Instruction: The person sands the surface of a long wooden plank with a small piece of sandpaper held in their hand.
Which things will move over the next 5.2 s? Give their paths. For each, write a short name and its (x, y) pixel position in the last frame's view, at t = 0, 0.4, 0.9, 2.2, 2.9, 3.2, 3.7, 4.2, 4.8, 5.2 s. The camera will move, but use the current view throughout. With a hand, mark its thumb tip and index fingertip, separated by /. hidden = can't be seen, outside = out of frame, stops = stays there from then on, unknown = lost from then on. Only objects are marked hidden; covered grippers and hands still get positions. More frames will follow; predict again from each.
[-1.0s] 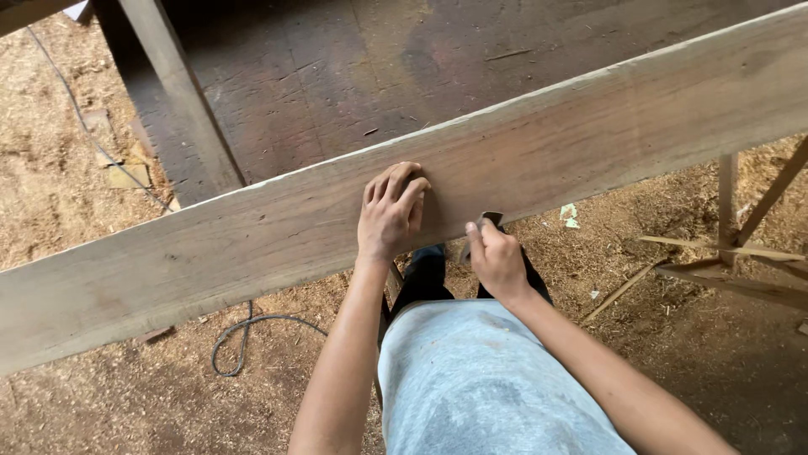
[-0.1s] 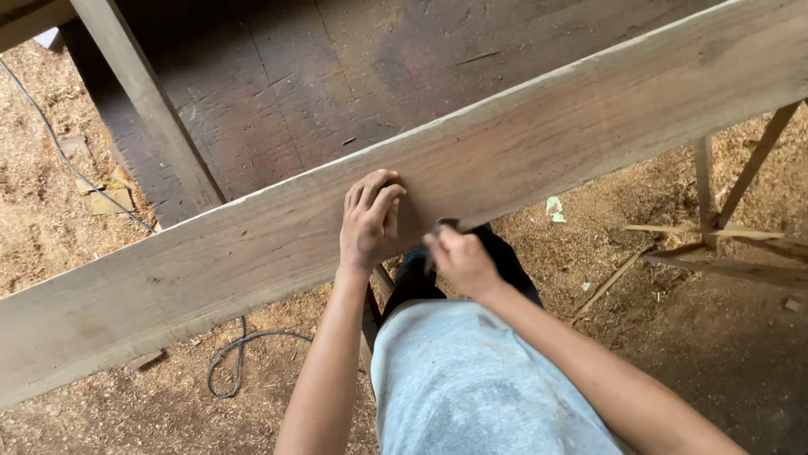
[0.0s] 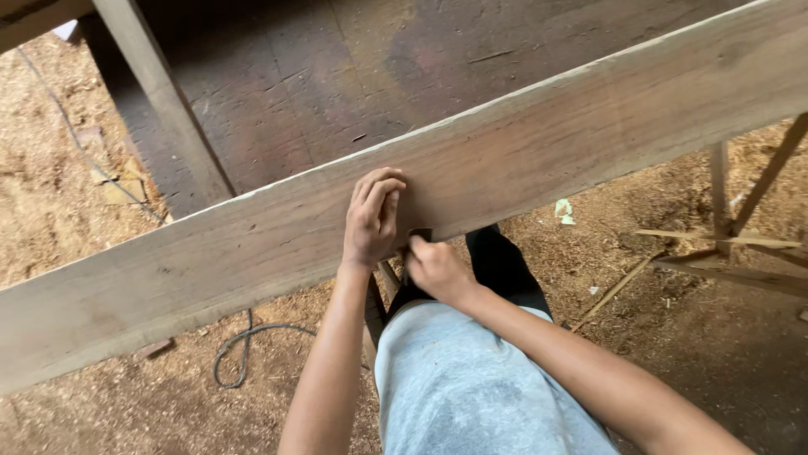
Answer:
small dark piece of sandpaper: (419, 239) (467, 219) (537, 210) (585, 178) (566, 148) (534, 166) (481, 149) (403, 138) (372, 235) (369, 158)
left hand: (396, 190)/(400, 186) (407, 199)/(403, 189) (451, 203)/(448, 194) (501, 187)/(496, 166) (506, 176)/(503, 156) (493, 176)/(490, 158) (384, 212)/(376, 200) (349, 212)/(343, 204) (335, 216)/(326, 206) (326, 211)/(316, 206)
right hand: (412, 249)/(418, 250) (434, 228)/(441, 240) (521, 214)/(520, 223) (587, 195)/(579, 191) (571, 162)/(566, 156) (548, 184)/(545, 175) (471, 175)/(467, 168) (404, 183)/(406, 178) (389, 246)/(378, 236) (385, 196)/(380, 188)

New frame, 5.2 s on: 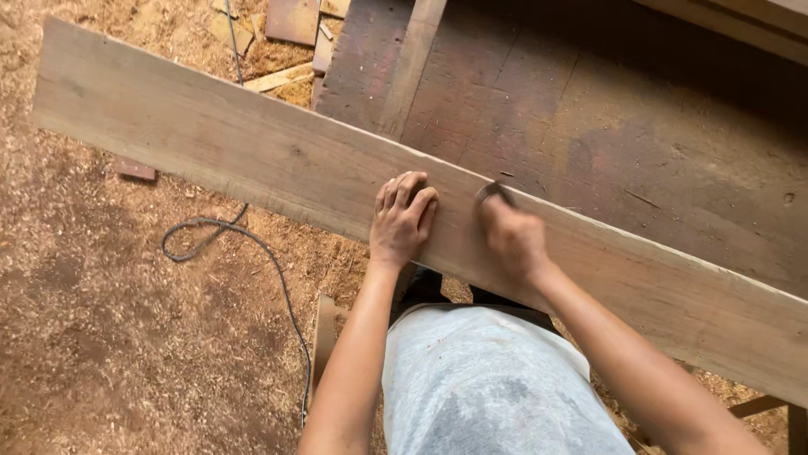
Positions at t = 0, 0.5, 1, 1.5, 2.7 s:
small dark piece of sandpaper: (492, 195) (449, 238) (477, 196) (455, 242) (494, 239)
right hand: (479, 228)/(480, 220) (457, 247)/(459, 241) (465, 226)/(472, 223) (467, 250)/(466, 247) (504, 247)/(498, 241)

